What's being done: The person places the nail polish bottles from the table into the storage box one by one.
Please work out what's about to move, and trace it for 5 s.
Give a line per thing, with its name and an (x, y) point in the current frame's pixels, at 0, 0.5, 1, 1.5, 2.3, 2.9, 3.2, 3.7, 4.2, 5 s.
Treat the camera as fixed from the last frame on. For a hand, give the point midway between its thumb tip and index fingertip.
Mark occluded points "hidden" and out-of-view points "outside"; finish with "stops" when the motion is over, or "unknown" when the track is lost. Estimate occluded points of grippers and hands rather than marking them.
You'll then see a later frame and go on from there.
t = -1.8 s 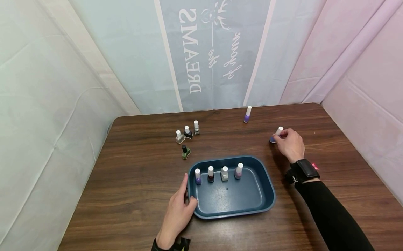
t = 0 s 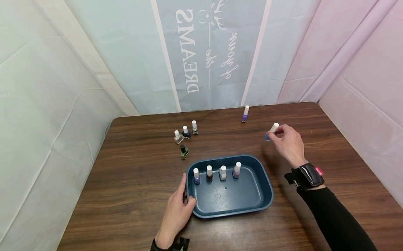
blue nail polish bottle with white cap: (271, 132) (269, 134) (266, 137) (261, 141) (257, 149) (256, 156) (254, 159) (252, 164) (250, 169) (250, 169)
right hand: (278, 133) (275, 135) (272, 138) (267, 143) (264, 150) (261, 156) (258, 160) (256, 165) (254, 169) (253, 170)

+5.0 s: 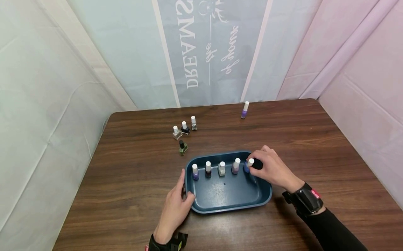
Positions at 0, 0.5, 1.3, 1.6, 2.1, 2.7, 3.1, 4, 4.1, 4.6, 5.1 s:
left hand: (189, 183) (189, 183) (189, 183) (189, 183) (189, 183) (189, 183) (189, 183) (194, 175) (193, 173) (180, 149) (183, 143)
right hand: (253, 167) (252, 167) (252, 167) (252, 167) (252, 166) (255, 165) (262, 151) (255, 151) stops

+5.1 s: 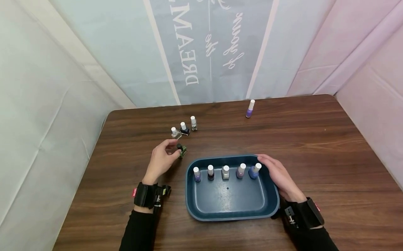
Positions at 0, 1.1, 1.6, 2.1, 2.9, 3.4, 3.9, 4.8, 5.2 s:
green nail polish bottle with black cap: (181, 150) (182, 149) (181, 149) (181, 149) (178, 154) (176, 159) (178, 169) (196, 191) (197, 194)
left hand: (180, 147) (184, 149) (184, 149) (184, 150) (180, 155) (180, 160) (182, 171) (201, 194) (202, 197)

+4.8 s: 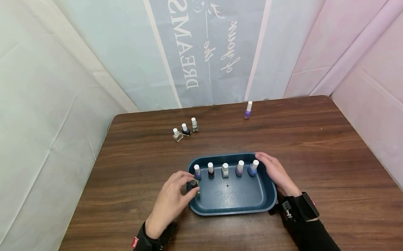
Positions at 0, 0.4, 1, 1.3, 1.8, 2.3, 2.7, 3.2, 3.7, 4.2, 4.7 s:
green nail polish bottle with black cap: (195, 186) (197, 189) (197, 193) (198, 194) stops
left hand: (200, 189) (202, 192) (202, 196) (201, 197) (201, 198) (202, 197) (202, 194) (184, 171) (173, 142) (174, 136) (177, 134)

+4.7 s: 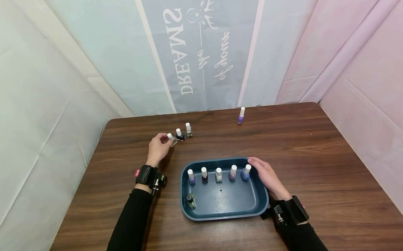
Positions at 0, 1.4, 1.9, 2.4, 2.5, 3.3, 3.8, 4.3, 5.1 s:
clear square nail polish bottle with white cap: (172, 140) (173, 141) (172, 143) (171, 145) (170, 146) (169, 149) (169, 150) (173, 153) (186, 167)
left hand: (172, 139) (174, 141) (173, 142) (172, 144) (171, 145) (171, 148) (170, 150) (175, 155) (188, 167)

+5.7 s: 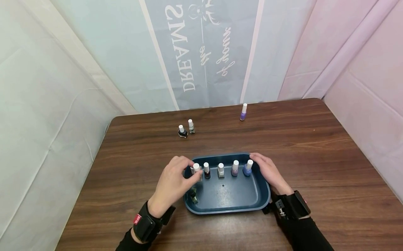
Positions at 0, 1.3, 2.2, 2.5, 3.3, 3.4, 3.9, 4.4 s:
clear square nail polish bottle with white cap: (198, 171) (208, 190) (209, 193) stops
left hand: (201, 172) (212, 192) (212, 195) (213, 195) (212, 196) (212, 196) (207, 184) (187, 152)

